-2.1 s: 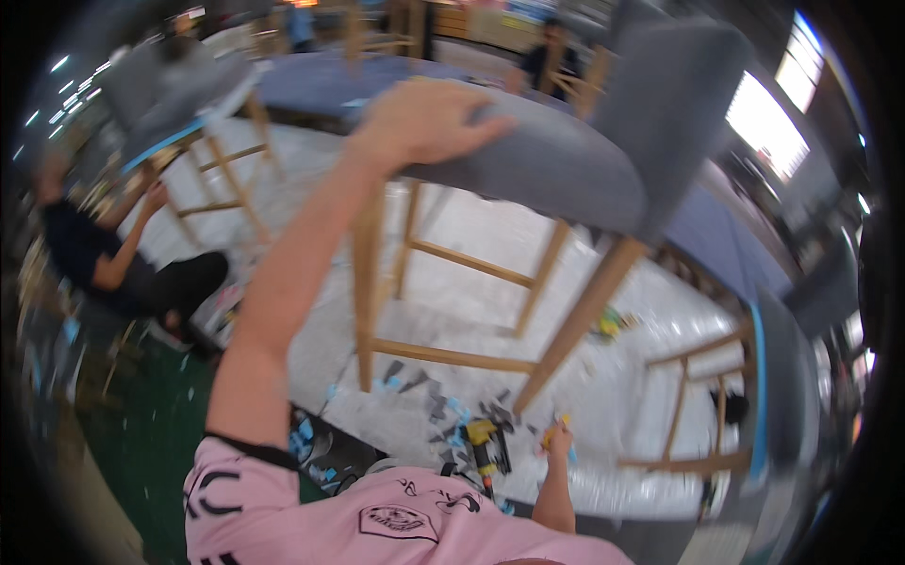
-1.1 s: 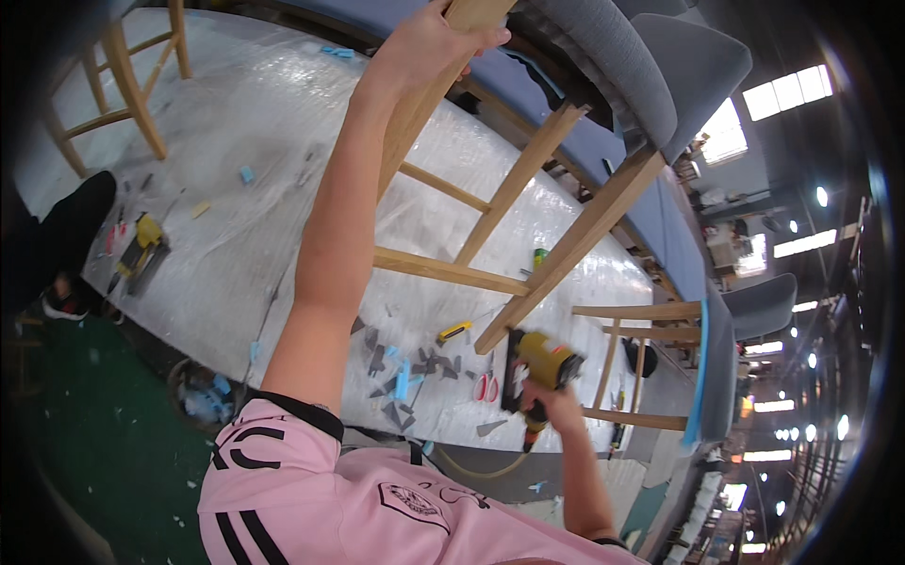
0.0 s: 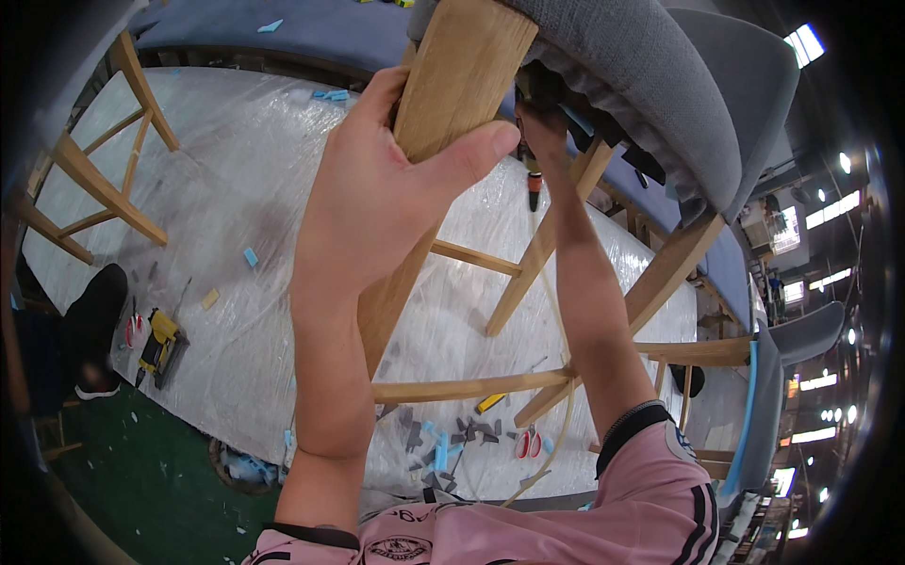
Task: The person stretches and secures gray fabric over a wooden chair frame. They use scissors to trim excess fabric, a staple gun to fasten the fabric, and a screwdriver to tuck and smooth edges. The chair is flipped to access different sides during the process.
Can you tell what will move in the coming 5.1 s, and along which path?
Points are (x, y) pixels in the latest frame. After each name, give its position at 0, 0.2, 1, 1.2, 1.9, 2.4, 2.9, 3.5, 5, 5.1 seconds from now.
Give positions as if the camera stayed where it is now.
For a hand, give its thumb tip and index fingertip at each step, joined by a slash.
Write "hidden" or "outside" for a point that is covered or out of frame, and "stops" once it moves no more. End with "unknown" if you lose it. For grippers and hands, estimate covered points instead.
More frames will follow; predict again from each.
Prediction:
gray upholstered wooden chair: (629, 85) (637, 85) (681, 184) (662, 255) (558, 437) (500, 251) (645, 402) (535, 440) (502, 397) (500, 402)
yellow and black staple gun: (537, 99) (541, 85) (461, 458) (453, 450) (467, 480) stops
left hand: (517, 136)/(462, 98) (511, 116)/(452, 91) (432, 281)/(395, 208) (238, 400)/(264, 269) (616, 114)/(522, 111) outside/(301, 13) (296, 285)/(251, 62) (203, 425)/(138, 196) outside/(197, 446) outside/(195, 451)
right hand: (518, 106)/(522, 105) (519, 101)/(527, 97) (452, 467)/(463, 438) (448, 446)/(455, 431) (705, 533)/(731, 505) (793, 294)/(780, 230) (619, 543)/(661, 467) (783, 329)/(762, 258) (558, 456)/(549, 428) (555, 464)/(543, 436)

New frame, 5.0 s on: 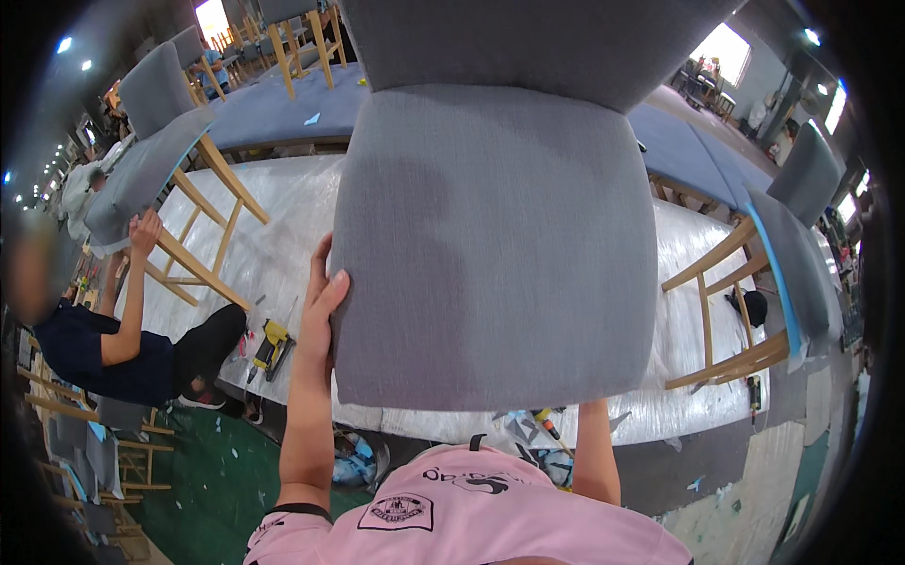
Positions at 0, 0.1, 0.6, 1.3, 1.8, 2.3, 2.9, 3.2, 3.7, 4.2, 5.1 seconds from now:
gray upholstered wooden chair: (495, 240) (496, 245) (471, 214) (503, 155) (486, 183) (496, 132) (420, 67) (403, 47) (398, 46) (407, 56) (407, 61)
yellow-handled screwdriver: (555, 345) (555, 345) (555, 345) (555, 345) (549, 343) (599, 324) (476, 210) (441, 142) (423, 95) (421, 104) (428, 96)
left hand: (345, 272)/(335, 233) (347, 284)/(332, 240) (298, 214)/(326, 202) (383, 228)/(404, 209) (352, 290)/(355, 281) (308, 161)/(310, 145) (305, 105)/(298, 105) (333, 68)/(340, 76) (345, 45)/(349, 59) stops
right hand: (603, 346)/(591, 330) (602, 355)/(588, 338) (539, 363)/(531, 347) (598, 246)/(580, 239) (544, 345)/(544, 330) (599, 324)/(601, 314) (479, 227)/(483, 204) (460, 152)/(466, 141) (450, 101)/(455, 92) (441, 112)/(445, 103) (451, 102)/(455, 94)

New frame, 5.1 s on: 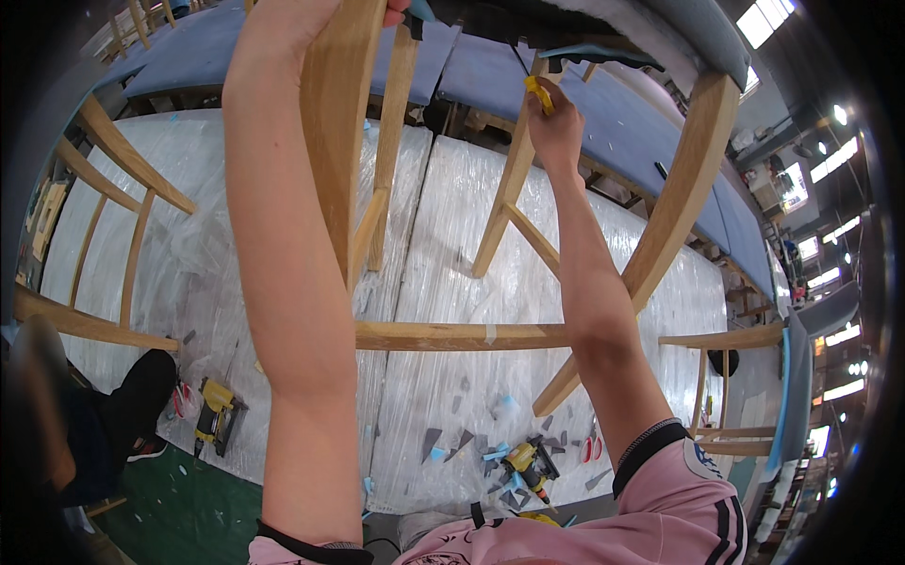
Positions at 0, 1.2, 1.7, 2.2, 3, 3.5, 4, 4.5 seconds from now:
gray upholstered wooden chair: (587, 21) (565, 20) (566, 24) (569, 27) (558, 9) outside outside outside
yellow-handled screwdriver: (537, 92) (537, 98) (537, 95) (535, 88) (540, 96) (530, 82) (496, 149) (463, 119)
right hand: (534, 97)/(539, 83) (541, 106)/(544, 89) (541, 103)/(543, 86) (533, 88)/(534, 81) (538, 97)/(544, 90) (542, 78)/(535, 81) (492, 152)/(492, 149) (498, 89)/(480, 101)

